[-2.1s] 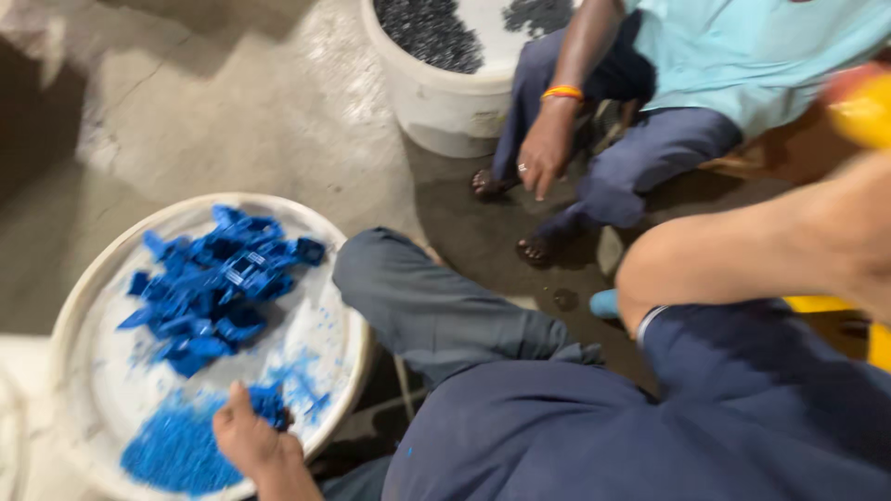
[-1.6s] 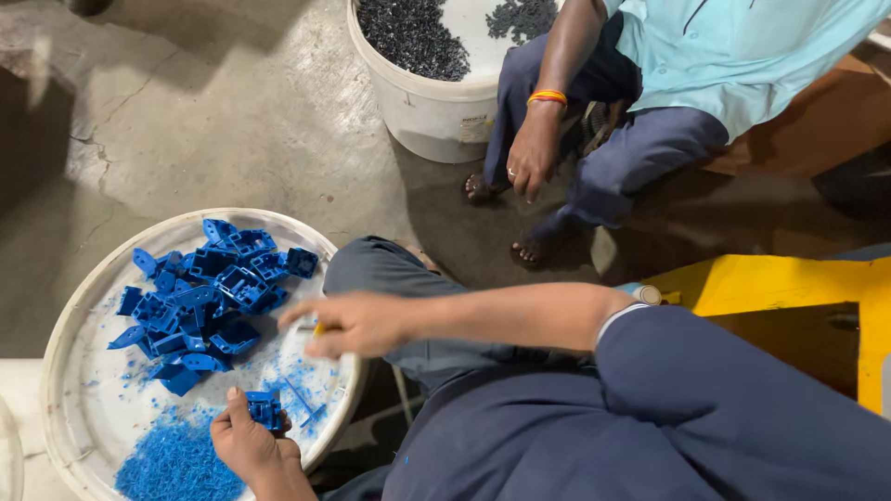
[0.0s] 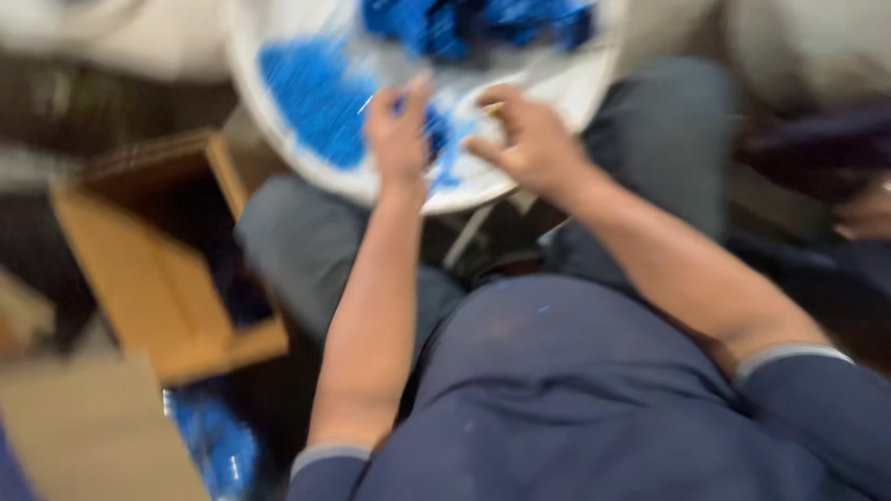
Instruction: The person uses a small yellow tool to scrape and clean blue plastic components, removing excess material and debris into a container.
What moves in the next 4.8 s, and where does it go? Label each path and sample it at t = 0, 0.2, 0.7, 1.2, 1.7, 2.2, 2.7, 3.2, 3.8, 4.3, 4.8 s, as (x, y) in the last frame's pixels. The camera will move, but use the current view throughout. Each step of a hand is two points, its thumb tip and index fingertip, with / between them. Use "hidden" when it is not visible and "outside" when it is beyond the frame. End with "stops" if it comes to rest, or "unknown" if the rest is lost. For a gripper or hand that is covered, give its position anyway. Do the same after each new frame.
blue plastic component: (434, 132) (436, 124) (439, 125) (445, 121) (445, 128) (447, 136) (439, 145) (417, 140) (392, 137) (398, 138) (402, 143)
small yellow scraping tool: (491, 109) (486, 119) (469, 124) (473, 122) (468, 132) (479, 131) (490, 114) (515, 140) (488, 141) (727, 90) (719, 99)
left hand: (418, 93)/(415, 106) (423, 78)/(418, 105) (426, 82)/(421, 107) (436, 81)/(427, 108) (440, 87)/(425, 115) (443, 92)/(426, 118) (444, 98)/(449, 113) (418, 97)/(407, 114) (402, 105)/(403, 106) (405, 107)/(389, 104) (416, 117)/(398, 107)
right hand: (476, 151)/(491, 112) (449, 160)/(476, 123) (438, 164)/(479, 136) (443, 158)/(479, 126) (444, 163)/(474, 133) (471, 148)/(463, 126) (473, 136)/(465, 134) (503, 156)/(509, 141) (478, 164)/(480, 136) (719, 95)/(727, 84) (709, 104)/(719, 103)

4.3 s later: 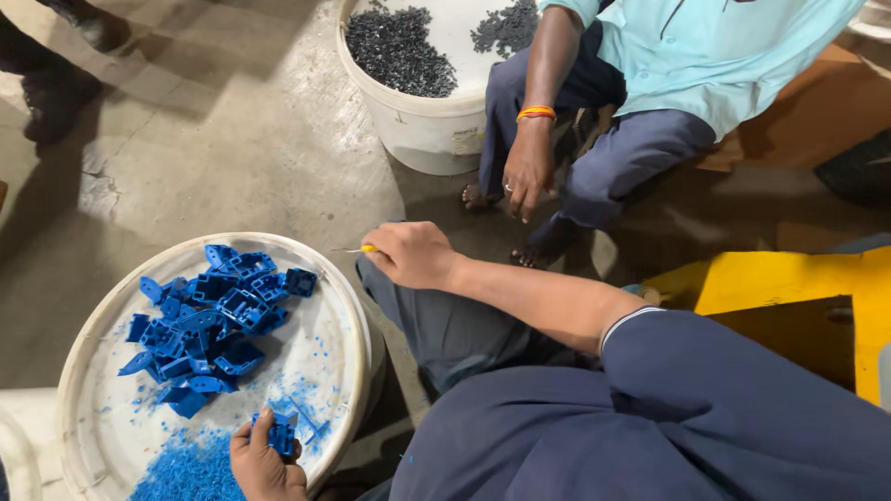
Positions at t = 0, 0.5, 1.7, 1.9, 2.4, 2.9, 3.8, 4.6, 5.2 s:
small yellow scraping tool: (369, 249) (370, 256) (370, 254) (370, 254) (369, 252) (368, 252) (369, 252) (366, 254) (268, 275)
left hand: (265, 413)/(256, 421) (274, 411)/(261, 418) (284, 409)/(269, 415) (285, 410)/(269, 415) (286, 408)/(269, 412) (287, 408)/(271, 412) (289, 407)/(272, 412) stops
right hand: (368, 255)/(367, 247) (369, 261)/(373, 256) (368, 258)/(372, 254) (367, 259)/(371, 254) (367, 259)/(370, 254) (366, 259)/(371, 254) (366, 259)/(370, 254) (365, 260)/(369, 255) (213, 369)/(212, 357)

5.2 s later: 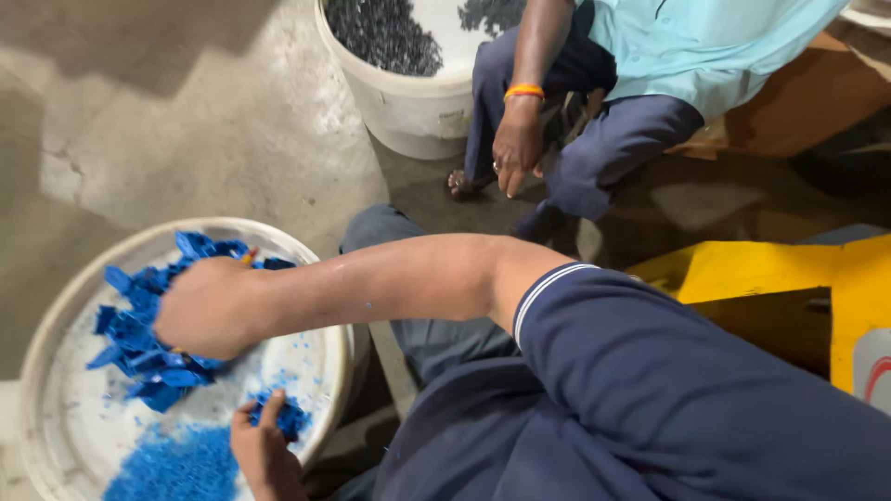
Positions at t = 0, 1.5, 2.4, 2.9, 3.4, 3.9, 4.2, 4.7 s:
blue plastic component: (281, 416) (279, 417) (278, 421) (278, 419) (292, 395) (318, 401) (300, 450) (266, 492)
small yellow scraping tool: (249, 257) (358, 257) (359, 256) (358, 253) (334, 264) (286, 341) (308, 297) (358, 269)
left hand: (278, 395)/(265, 400) (276, 391)/(261, 397) (276, 397)/(258, 403) (275, 394)/(257, 400) (294, 375)/(274, 377) (324, 387)/(307, 400) (302, 433)/(285, 443) (234, 486)/(231, 490)
right hand: (194, 356)/(191, 344) (360, 257)/(356, 250) (360, 256)/(357, 251) (361, 254)/(357, 249) (328, 276)/(322, 262) (297, 348)/(276, 344) (325, 300)/(302, 296) (360, 287)/(346, 256)

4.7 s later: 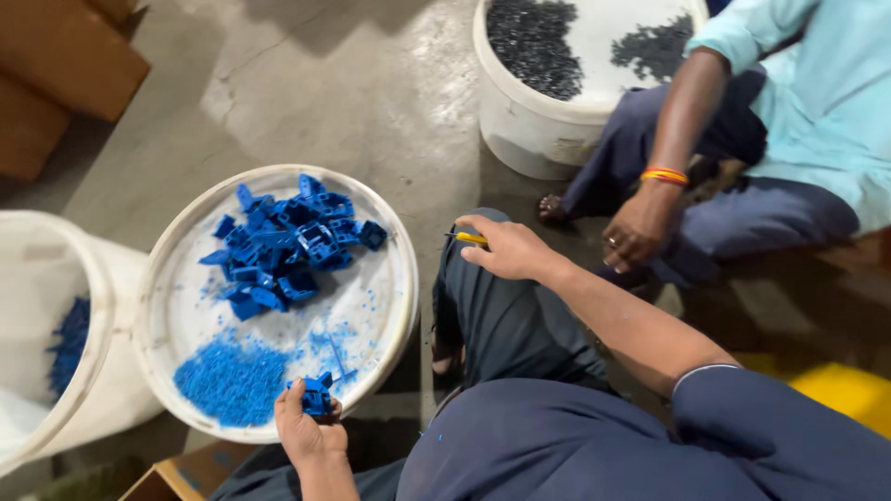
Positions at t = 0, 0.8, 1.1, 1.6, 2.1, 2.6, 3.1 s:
blue plastic component: (317, 398) (321, 368) (317, 364) (319, 397) (340, 377) (340, 368) (347, 366)
small yellow scraping tool: (471, 238) (447, 258) (451, 258) (501, 246) stops
left hand: (297, 380)/(292, 383) (318, 347)/(305, 346) (310, 346)/(297, 346) (309, 379)/(297, 377) (340, 357)/(327, 361) (339, 349)/(324, 351) (347, 348)/(331, 345)
right hand: (467, 253)/(463, 223) (436, 259)/(441, 249) (448, 262)/(451, 255) (496, 251)/(502, 247) stops

